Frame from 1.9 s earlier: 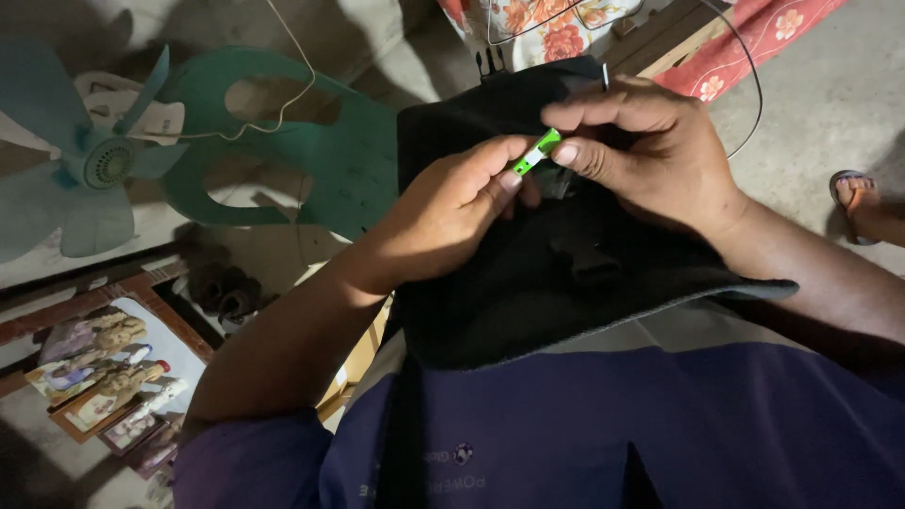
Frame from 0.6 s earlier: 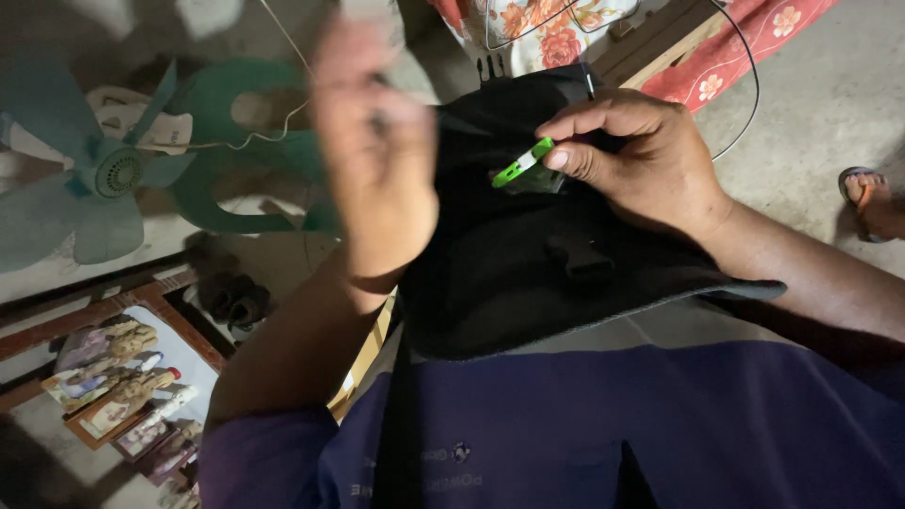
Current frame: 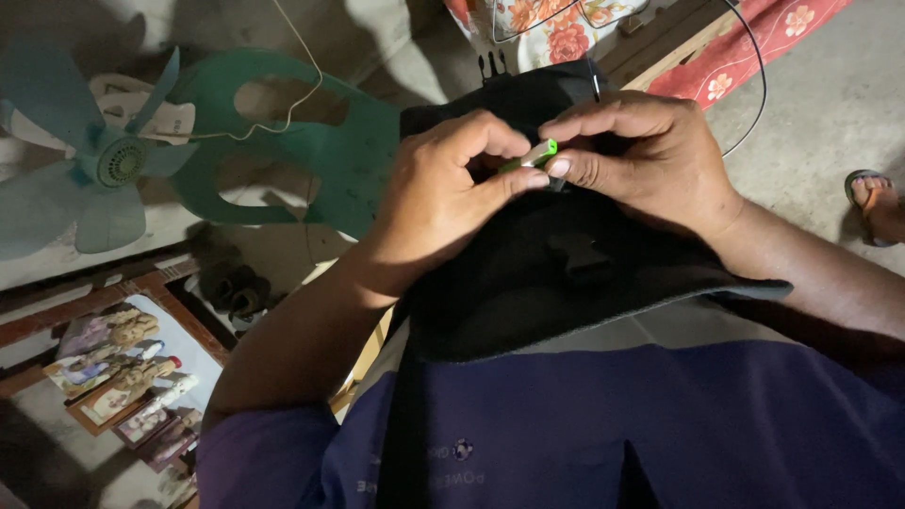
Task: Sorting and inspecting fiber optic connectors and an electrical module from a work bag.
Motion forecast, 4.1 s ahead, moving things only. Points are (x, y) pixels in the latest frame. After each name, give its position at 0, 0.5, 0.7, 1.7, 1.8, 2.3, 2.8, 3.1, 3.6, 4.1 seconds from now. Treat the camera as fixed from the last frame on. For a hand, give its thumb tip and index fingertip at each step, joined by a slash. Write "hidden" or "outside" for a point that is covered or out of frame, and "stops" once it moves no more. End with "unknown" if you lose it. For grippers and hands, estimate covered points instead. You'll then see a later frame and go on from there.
green and white fiber connector: (534, 154) (537, 168) (538, 175) (521, 222) (524, 221) (520, 220) (530, 232) (541, 246) (558, 212) (555, 188)
thin black fiber cable: (764, 85) (754, 77) (759, 74) (764, 85) (763, 84) (750, 91) (749, 94) (756, 93) (775, 69) (768, 59)
left hand: (543, 177)/(525, 146) (550, 191)/(526, 170) (550, 195)/(524, 178) (512, 226)/(490, 227) (514, 228)/(492, 227) (512, 236)/(488, 238) (512, 238)/(497, 241) (523, 246)/(509, 244) (551, 230)/(550, 198) (553, 211)/(545, 162)
right hand: (560, 166)/(553, 131) (562, 180)/(547, 145) (564, 187)/(541, 156) (546, 237)/(519, 208) (549, 236)/(521, 207) (545, 233)/(520, 205) (555, 238)/(534, 215) (563, 237)/(546, 222) (580, 203)/(556, 181) (584, 206)/(585, 171)

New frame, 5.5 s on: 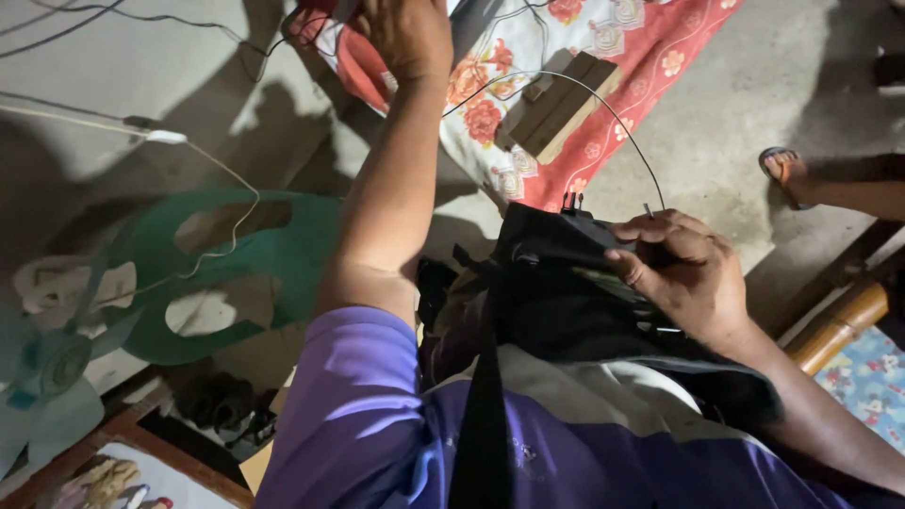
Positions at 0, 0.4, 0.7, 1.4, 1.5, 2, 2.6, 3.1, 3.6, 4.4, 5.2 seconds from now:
small orange clip: hidden hidden hidden hidden hidden hidden hidden hidden hidden (516, 266) (532, 284)
thin black fiber cable: (611, 110) (610, 126) (602, 132) (681, 143) (692, 132) hidden hidden hidden hidden hidden hidden
black work bag: (587, 297) (570, 294) (556, 313) (572, 306) (566, 294) (629, 350) (580, 339) (579, 353) (584, 357) (580, 371) (567, 359)
left hand: outside (526, 213)/(526, 178) (522, 314)/(530, 250) (516, 343)/(536, 305) (503, 343)/(508, 330) (547, 502)/(575, 448) (544, 381)/(621, 347) (543, 289)/(563, 240) (517, 319)/(507, 296) (532, 298)/(541, 258) (531, 284)/(571, 250)
right hand: (613, 260)/(626, 241) (599, 237)/(608, 219) (588, 235)/(591, 217) (573, 234)/(560, 188) (574, 236)/(555, 200) (609, 179)/(621, 161) (570, 154)/(577, 142) (589, 216)/(586, 193) (602, 220)/(597, 193) (567, 231)/(575, 209) (570, 232)/(574, 209)

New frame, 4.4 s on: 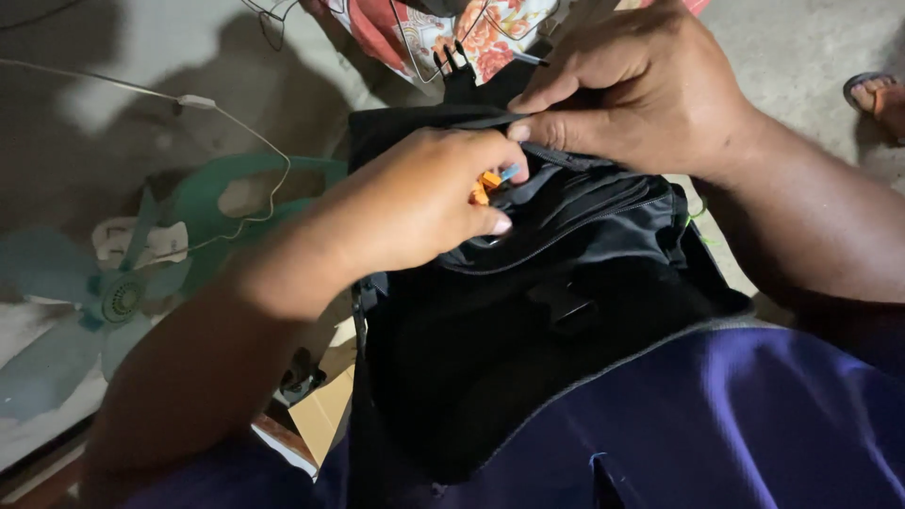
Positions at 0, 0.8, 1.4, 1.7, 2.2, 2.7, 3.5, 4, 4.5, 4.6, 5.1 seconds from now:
green and white fiber connector: hidden hidden hidden hidden hidden hidden outside (388, 67) (357, 130) (353, 151) (401, 157)
small orange clip: (486, 185) (501, 201) (497, 192) (510, 164) (552, 145) (602, 133) (689, 150) (531, 62) (431, 110) (436, 121) (429, 144)
thin black fiber cable: hidden hidden (669, 44) (679, 40) (654, 25) (651, 11) (654, 44) outside (417, 4) (418, 5) (487, 37)
black work bag: (530, 276) (533, 274) (527, 265) (522, 253) (522, 253) (545, 233) (441, 271) stops
left hand: (504, 218)/(513, 175) (499, 201)/(543, 163) (498, 166)/(506, 133) (503, 164)/(500, 55) (489, 186)/(549, 104) (518, 191)/(549, 176) outside (409, 72)/(392, 17) (378, 142)/(331, 108) (379, 157)/(326, 138) (435, 176)/(375, 170)
right hand: (521, 131)/(528, 106) (536, 140)/(539, 114) (528, 190)/(524, 133) (521, 189)/(518, 150) (559, 164)/(562, 142) (607, 145)/(607, 126) (693, 159)/(689, 145) (542, 73)/(541, 46) (451, 126)/(451, 110) (459, 131)/(452, 112) (451, 143)/(445, 129)

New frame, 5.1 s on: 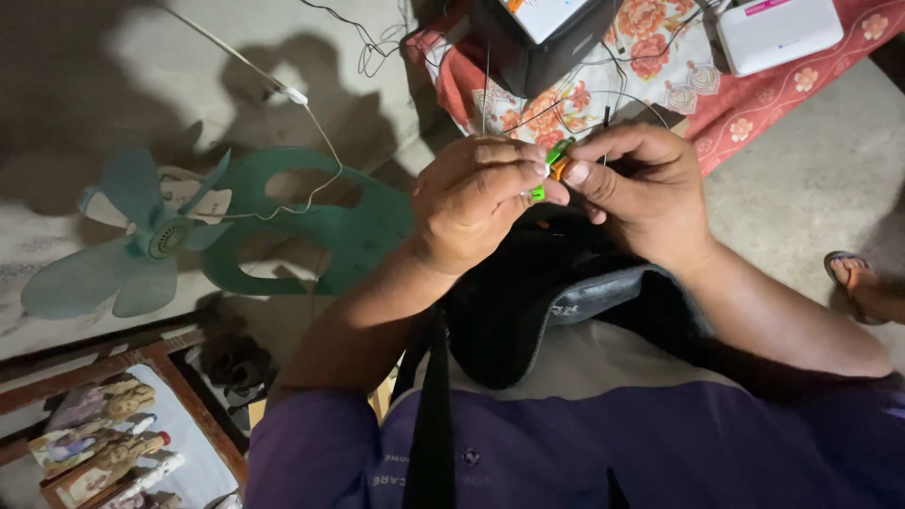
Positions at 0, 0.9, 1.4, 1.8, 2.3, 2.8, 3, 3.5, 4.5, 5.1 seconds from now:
green and white fiber connector: (547, 167) (559, 174) (562, 171) (540, 159) (552, 154) (549, 43) (581, 29) (573, 135) stops
long orange fiber guide tool: (515, 4) (515, 4) (515, 4) (515, 4) (515, 4) (515, 4) (515, 4) outside outside (559, 191)
small orange clip: (560, 167) (577, 170) (575, 168) (561, 161) (575, 153) hidden hidden hidden hidden hidden
thin black fiber cable: (643, 103) (671, 105) (679, 108) (680, 112) (676, 103) (695, 151) (735, 169) (761, 145) (752, 142) (674, 120)
left hand: (566, 190)/(539, 166) (581, 200)/(564, 178) (576, 194)/(559, 170) (556, 160)/(543, 117) (571, 159)/(545, 95) (564, 45)/(562, 12) (576, 24)/(590, 7) (587, 5)/outside (559, 9)/outside (557, 203)/(556, 174)
right hand: (578, 171)/(578, 160) (596, 173)/(597, 159) (585, 172)/(587, 133) (571, 182)/(584, 148) (586, 176)/(604, 147) (669, 200)/(676, 189) (708, 235)/(712, 225) (740, 240)/(740, 230) (751, 237)/(756, 227) (625, 193)/(626, 178)

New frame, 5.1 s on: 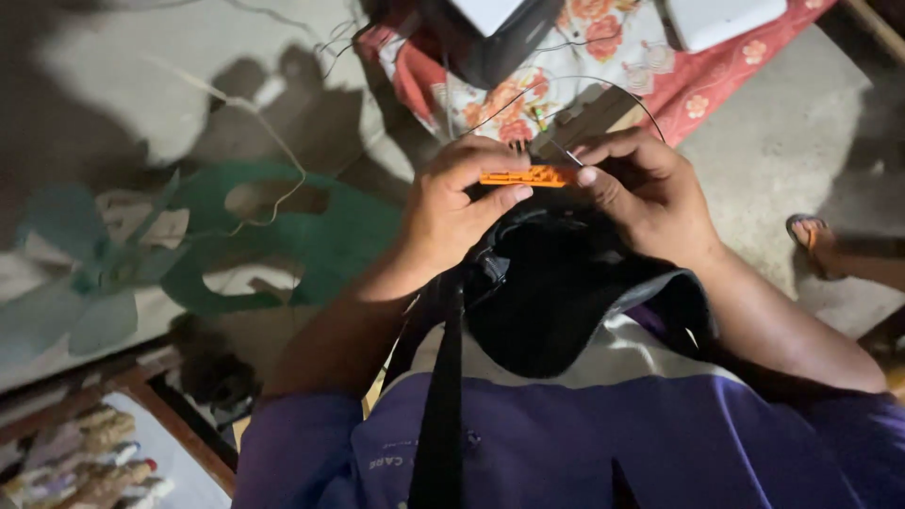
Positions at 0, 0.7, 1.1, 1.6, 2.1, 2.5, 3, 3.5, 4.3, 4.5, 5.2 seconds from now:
long orange fiber guide tool: (525, 177) (481, 191) (499, 194) (474, 160) (476, 163) (476, 160) (528, 175) (510, 153) (490, 152) (493, 155) (492, 147)
thin black fiber cable: (632, 96) (568, 109) (591, 77) (583, 101) (603, 113) (604, 112) (598, 107) (605, 114) (603, 114) (611, 121) (669, 113)
left hand: (524, 189)/(520, 160) (454, 201)/(469, 174) (493, 199)/(510, 155) (481, 169)/(473, 139) (481, 175)/(477, 128) (477, 173)/(478, 136) (510, 190)/(516, 169) (522, 173)/(514, 174) (508, 160)/(518, 135) (501, 156)/(516, 134) (486, 150)/(502, 114)
right hand: (590, 173)/(591, 158) (528, 170)/(531, 160) (536, 164)/(546, 154) (550, 180)/(550, 163) (543, 195)/(544, 181) (551, 196)/(551, 181) (562, 172)/(573, 161) (548, 175)/(552, 164) (531, 179)/(530, 164) (528, 176)/(547, 159) (546, 184)/(546, 161)

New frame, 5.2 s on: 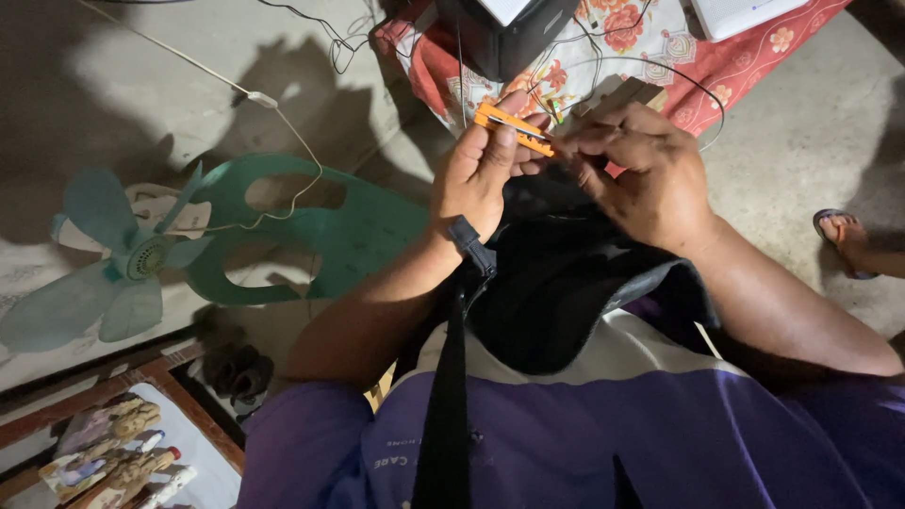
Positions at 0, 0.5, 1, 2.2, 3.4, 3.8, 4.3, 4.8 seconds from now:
long orange fiber guide tool: (515, 129) (519, 129) (519, 132) (525, 136) (527, 131) (529, 131) (566, 143) (682, 121)
thin black fiber cable: (700, 86) (732, 67) (734, 74) (740, 89) (757, 92) (734, 105) (665, 96) (638, 92)
black work bag: (559, 276) (559, 276) (559, 276) (559, 276) (559, 276) (559, 276) (559, 276) (595, 266)
left hand: (508, 132)/(524, 97) (520, 131)/(532, 97) (521, 132)/(535, 99) (525, 135)/(541, 118) (539, 142)/(546, 115) (533, 136)/(537, 111) (576, 156)/(574, 130) (606, 246)/(612, 198)
right hand: (570, 165)/(570, 141) (576, 177)/(569, 146) (574, 183)/(567, 152) (575, 195)/(559, 162) (580, 189)/(555, 148) (579, 178)/(567, 153) (585, 167)/(585, 152) (678, 160)/(693, 133)

